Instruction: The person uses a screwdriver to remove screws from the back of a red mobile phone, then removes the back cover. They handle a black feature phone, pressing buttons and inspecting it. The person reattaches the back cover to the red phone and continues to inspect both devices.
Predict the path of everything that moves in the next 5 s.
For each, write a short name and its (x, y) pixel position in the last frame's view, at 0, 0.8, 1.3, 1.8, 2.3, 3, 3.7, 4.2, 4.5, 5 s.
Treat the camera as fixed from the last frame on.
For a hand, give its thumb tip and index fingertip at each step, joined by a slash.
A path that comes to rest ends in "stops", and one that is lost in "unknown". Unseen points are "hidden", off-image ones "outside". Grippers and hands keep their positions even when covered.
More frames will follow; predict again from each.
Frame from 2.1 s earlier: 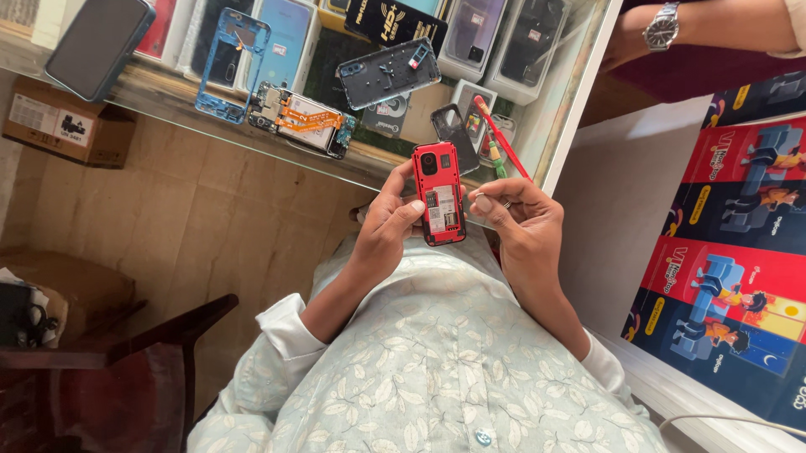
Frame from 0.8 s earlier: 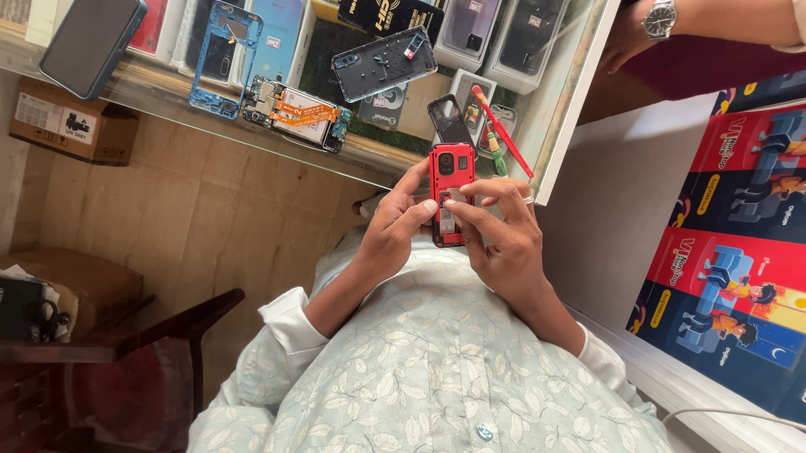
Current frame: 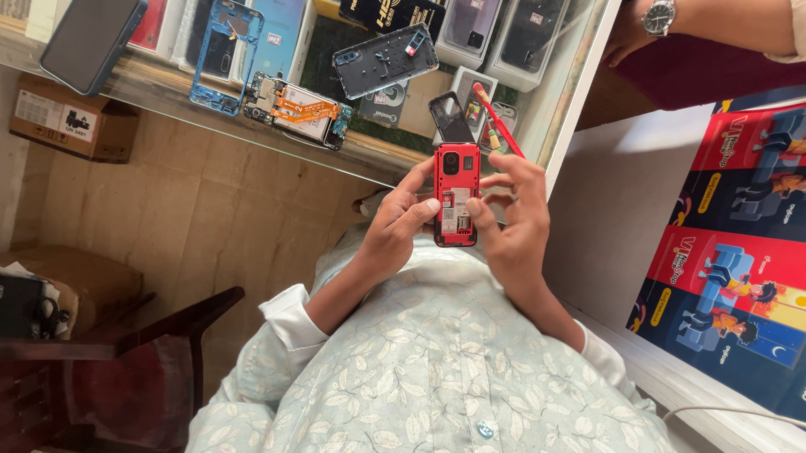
red and black feature phone: (457, 194) (461, 199) (458, 197) (385, 181) (372, 172) (393, 179) (375, 149) (398, 103) (395, 144) (349, 340)
small black back cover: (451, 121) (451, 121) (451, 121) (451, 121) (451, 121) (443, 126) (428, 122) (423, 136) stops
left hand: (435, 202)/(444, 158) (441, 207)/(450, 162) (438, 206)/(443, 162) (371, 182)/(381, 148) (362, 167)/(375, 140) (386, 167)/(409, 150) (365, 133)/(393, 121) (390, 64)/(434, 90) (405, 105)/(433, 146) (379, 322)/(385, 361)
right hand: (470, 201)/(493, 160) (457, 205)/(464, 166) (448, 204)/(458, 160) (473, 183)/(472, 162) (452, 174)/(461, 149) (440, 166)/(462, 134) (432, 147)/(452, 112) (444, 131)/(462, 114) (412, 189)/(430, 183) (344, 376)/(356, 378)

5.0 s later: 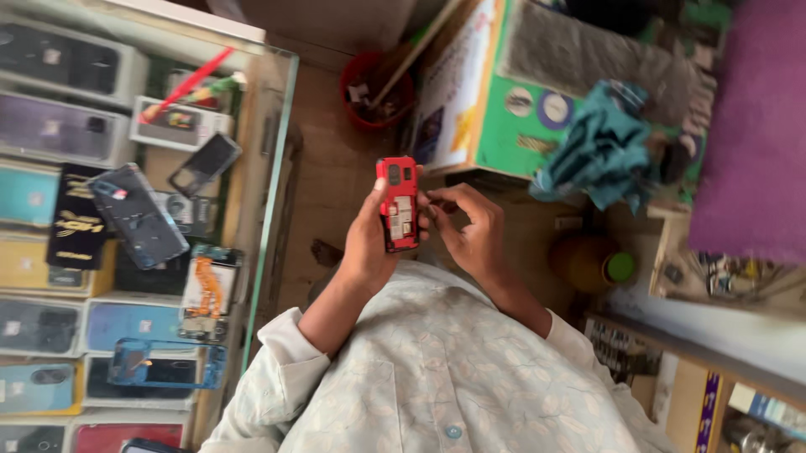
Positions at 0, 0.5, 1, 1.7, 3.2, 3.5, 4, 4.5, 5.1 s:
red and black feature phone: (399, 204) (555, 310) (593, 334) (514, 291) (181, 157) (190, 148) (163, 192) (115, 279) (107, 212)
black phone battery: hidden (737, 305) (689, 284) (601, 290) (80, 115) (87, 136) (57, 216) (48, 327) hidden
left hand: (377, 178)/(417, 170) (553, 280)/(583, 295) (595, 302)/(614, 321) (506, 259)/(535, 269) (128, 189)/(151, 119) (144, 183)/(154, 127) (117, 207)/(124, 169) (114, 285)/(93, 254) (118, 219)/(106, 217)
right hand: (433, 205)/(433, 194) (599, 307)/(603, 299) (664, 271)/(689, 277) (589, 284)/(591, 270) (174, 131)/(132, 103) (185, 144)/(142, 127) (185, 200)/(125, 199) (189, 276)/(97, 286) (118, 202)/(116, 216)

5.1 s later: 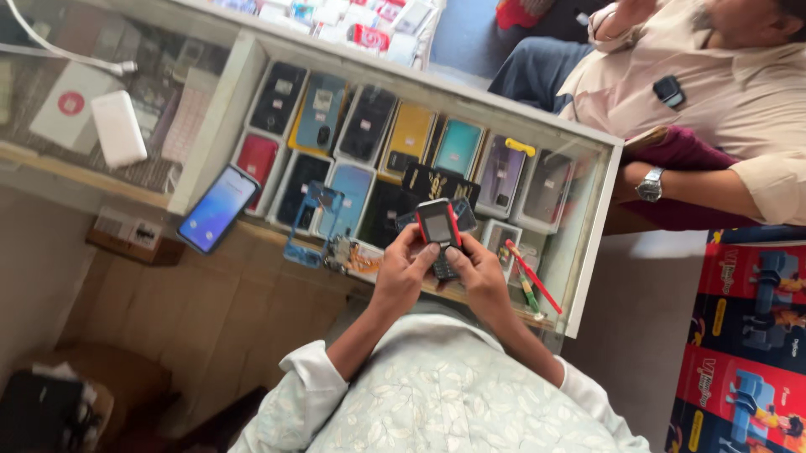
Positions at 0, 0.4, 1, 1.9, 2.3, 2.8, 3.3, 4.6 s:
red and black feature phone: (441, 238) (468, 264) (501, 269) (500, 262) (493, 270) (485, 277) (488, 270) (484, 282)
left hand: (435, 245)/(437, 233) (452, 264)/(454, 249) (253, 207)/(196, 163) (254, 191)/(209, 158) (485, 274)/(491, 261) (478, 281)/(485, 274) (480, 273)/(488, 263) (477, 285)/(485, 279)
right hand: (448, 250)/(436, 239) (480, 279)/(461, 262) (512, 283)/(493, 260) (512, 279)/(491, 256) (505, 287)/(486, 262) (498, 293)/(478, 274) (500, 286)/(481, 265) (497, 297)/(477, 278)

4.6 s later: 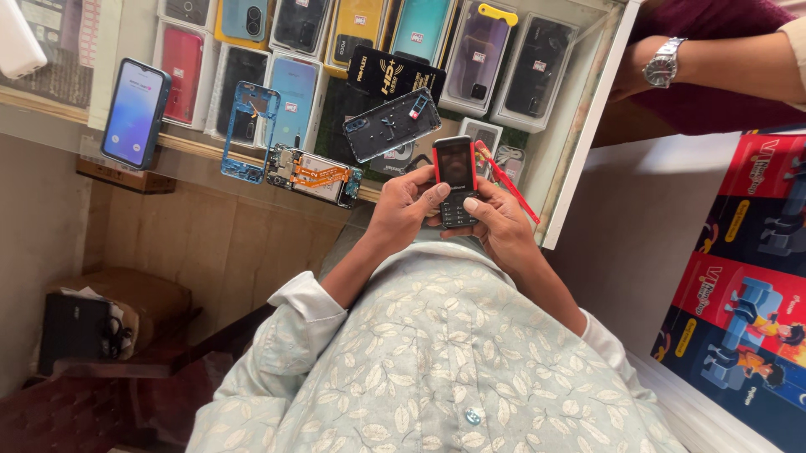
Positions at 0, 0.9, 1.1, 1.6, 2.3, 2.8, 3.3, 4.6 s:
left hand: (446, 187)/(458, 179) (441, 201)/(447, 185) (442, 200)/(446, 183) (438, 194)/(443, 183) (436, 183)/(442, 171) (435, 183)/(441, 172) (446, 186)/(450, 170) (449, 188)/(454, 175)

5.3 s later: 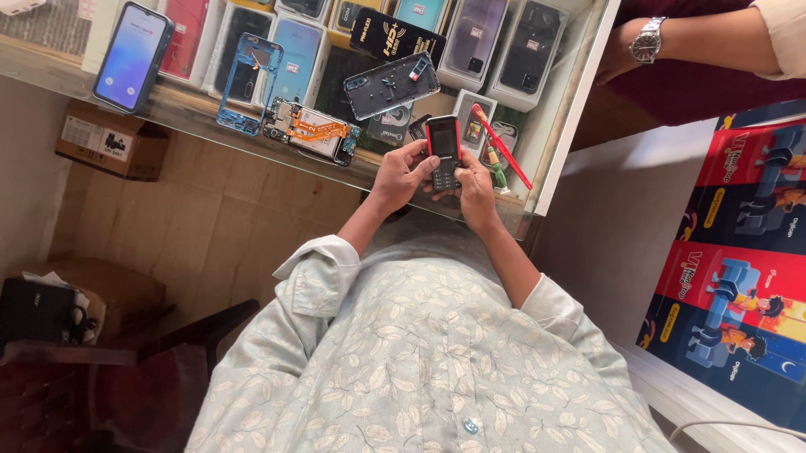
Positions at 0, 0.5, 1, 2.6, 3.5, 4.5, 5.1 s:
red and black feature phone: (443, 154) (438, 149) (444, 163) (672, 203) (514, 154) (527, 211) (537, 221)
left hand: (438, 160)/(443, 149) (433, 152)/(439, 138) (432, 167)/(422, 145) (754, 444)/(744, 413) (623, 252)/(583, 238) (655, 325)/(609, 315) (655, 347)/(618, 331)
right hand: (458, 169)/(441, 152) (466, 158)/(448, 150) (462, 173)/(452, 155) (623, 273)/(557, 192) (637, 241)/(554, 165) (579, 238)/(560, 159) (505, 239)/(544, 161)

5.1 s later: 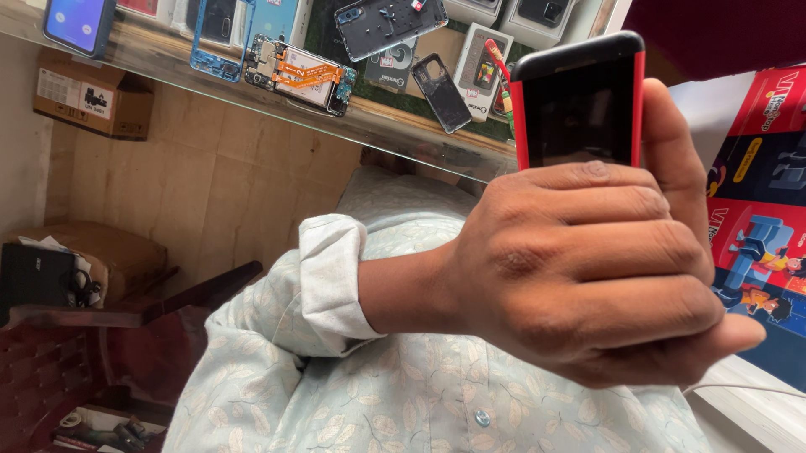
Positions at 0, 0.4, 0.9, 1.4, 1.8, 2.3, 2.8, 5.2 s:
red and black feature phone: (579, 170) (571, 155) (536, 132) (445, 107) (402, 115) (404, 116) (403, 113) (405, 105)
red screwdriver: (499, 65) (499, 65) (499, 65) (499, 65) (499, 65) (548, 100) (527, 88) (512, 81)
left hand: (748, 332)/(688, 308) (722, 319)/(668, 291) (480, 126)/(492, 87) (430, 113)/(442, 105) (393, 119)/(396, 107) (391, 111)/(402, 103) (389, 107)/(399, 103) (394, 99)/(402, 92)
right hand: (534, 194)/(583, 95) (537, 212)/(619, 95) (490, 218)/(602, 88) (488, 161)/(509, 99) (452, 129)/(469, 96) (474, 59)/(480, 45) (460, 34)/(468, 36) unknown

